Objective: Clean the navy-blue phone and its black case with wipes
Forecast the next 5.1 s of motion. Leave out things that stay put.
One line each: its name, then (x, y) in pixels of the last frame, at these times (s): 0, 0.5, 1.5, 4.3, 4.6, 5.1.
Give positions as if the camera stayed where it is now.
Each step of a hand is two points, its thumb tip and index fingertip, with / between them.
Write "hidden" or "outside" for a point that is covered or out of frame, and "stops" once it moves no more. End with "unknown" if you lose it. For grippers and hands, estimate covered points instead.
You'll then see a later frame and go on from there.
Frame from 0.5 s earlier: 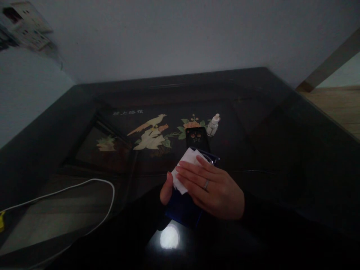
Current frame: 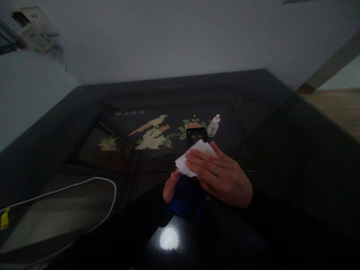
navy-blue phone: (189, 186) (188, 182) (187, 178) (186, 178) (183, 173) (183, 172)
white wipe: (193, 157) (201, 154) (182, 161) (200, 158) (192, 171) (181, 166)
right hand: (197, 180)/(185, 170) (207, 169)/(193, 159) (186, 179)/(176, 166) (206, 175)/(193, 162) (195, 188)/(185, 176) (187, 181)/(176, 167)

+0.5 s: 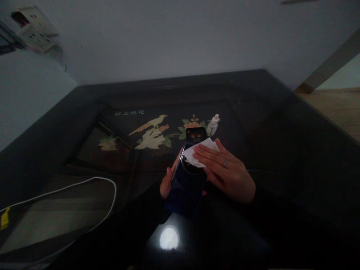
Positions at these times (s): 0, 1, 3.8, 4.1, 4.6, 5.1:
navy-blue phone: (187, 181) (187, 177) (186, 177) (183, 172) stops
white wipe: (200, 152) (181, 160) (199, 156) (192, 170) (180, 165) (197, 165)
left hand: (169, 163)/(192, 153) (164, 156)/(183, 149) (164, 160)/(183, 153) (165, 154)/(183, 148) unknown
right hand: (207, 167)/(192, 157) (185, 177)/(176, 164) (205, 173)/(192, 161) (195, 187)/(185, 175) (187, 180)/(176, 166) (202, 179)/(189, 170)

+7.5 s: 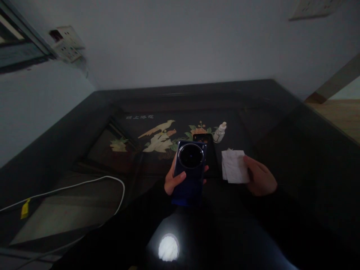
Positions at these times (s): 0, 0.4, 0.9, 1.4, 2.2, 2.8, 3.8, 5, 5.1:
navy-blue phone: (189, 173) (191, 175) hidden hidden (192, 178) (193, 183) (183, 165) (180, 170) (181, 170)
white wipe: (235, 167) (232, 151) (199, 159) (190, 165) (201, 157) (194, 170) (241, 160) (234, 161) (233, 161)
left hand: (188, 173)/(183, 149) (191, 180)/(188, 152) unknown
right hand: (243, 156)/(235, 158) (231, 156)/(226, 149) (203, 175)/(190, 164) (201, 176)/(187, 166) (207, 171)/(191, 162) (203, 176)/(188, 166) (246, 160)/(240, 153) (238, 159)/(233, 147) (239, 157)/(237, 142)

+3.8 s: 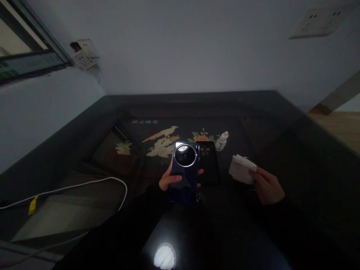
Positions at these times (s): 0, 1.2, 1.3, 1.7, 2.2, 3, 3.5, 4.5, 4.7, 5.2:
navy-blue phone: (184, 172) (182, 177) (183, 177) (197, 178) (224, 180) (247, 180) (226, 175) (197, 174) stops
black phone case with charm: (208, 161) (208, 161) (208, 161) (208, 161) (208, 161) (204, 163) (199, 165) (187, 169) (189, 170) (197, 177)
white wipe: (242, 170) (234, 170) stops
left hand: (183, 179)/(183, 151) (172, 158)/(195, 163) (175, 160)/(192, 162) (202, 164)/(189, 145) (225, 182)/(193, 140) (194, 158)/(192, 148) unknown
right hand: (247, 169)/(241, 163) (239, 168)/(234, 156) (239, 166)/(238, 152) (216, 192)/(218, 164) (241, 198)/(215, 164) (271, 212)/(231, 177) (226, 203)/(232, 156) (192, 186)/(199, 154) (192, 184)/(196, 158) (201, 178)/(203, 153)

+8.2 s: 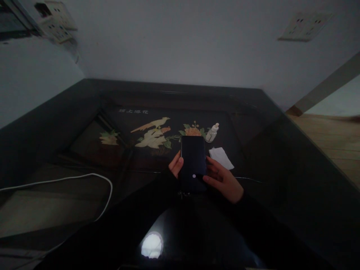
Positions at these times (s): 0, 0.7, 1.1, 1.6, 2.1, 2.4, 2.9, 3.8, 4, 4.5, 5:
navy-blue phone: (193, 164) (200, 170) (200, 170) (202, 172) (204, 173) (204, 174) (196, 169) (191, 151) stops
black phone case with charm: (193, 165) (200, 171) (200, 171) (202, 172) (204, 174) (204, 175) (196, 170) (191, 152) stops
left hand: (183, 157)/(190, 151) (190, 163)/(194, 152) (191, 164)/(195, 153) (191, 165)/(194, 153) (193, 167)/(197, 154) (193, 167)/(197, 154) (187, 160)/(189, 146) (194, 148)/(183, 135) (193, 147)/(185, 136) (193, 147)/(182, 138) (190, 146)/(178, 132)
right hand: (204, 177)/(202, 156) (214, 143)/(206, 139) (212, 146)/(205, 147) (212, 147)/(206, 148) (200, 146)/(192, 146) (199, 146)/(193, 149) (217, 134)/(208, 130) (199, 159)/(197, 149) (201, 155)/(198, 147) (202, 153)/(202, 148) (214, 150)/(210, 143)

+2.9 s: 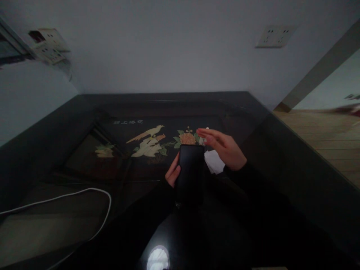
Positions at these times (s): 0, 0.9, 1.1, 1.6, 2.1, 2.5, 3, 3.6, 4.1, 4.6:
navy-blue phone: (191, 174) (186, 156) (187, 154) stops
black phone case with charm: (191, 175) (186, 157) (187, 155) stops
white wipe: (214, 162) (214, 162) (214, 162) (214, 162) (211, 164) (210, 159) (206, 158) stops
left hand: (181, 165)/(182, 152) (188, 153)/(177, 141) (187, 152)/(179, 142) (187, 152)/(176, 144) (185, 151)/(172, 139) (188, 173)/(178, 148) (188, 172)/(178, 147) unknown
right hand: (205, 139)/(197, 135) (193, 163)/(191, 153) (195, 159)/(193, 152) (196, 157)/(196, 152) (206, 153)/(203, 146) (218, 169)/(209, 161) (212, 152)/(210, 143) (202, 145)/(203, 139) (212, 146)/(212, 139) (213, 147)/(212, 141)

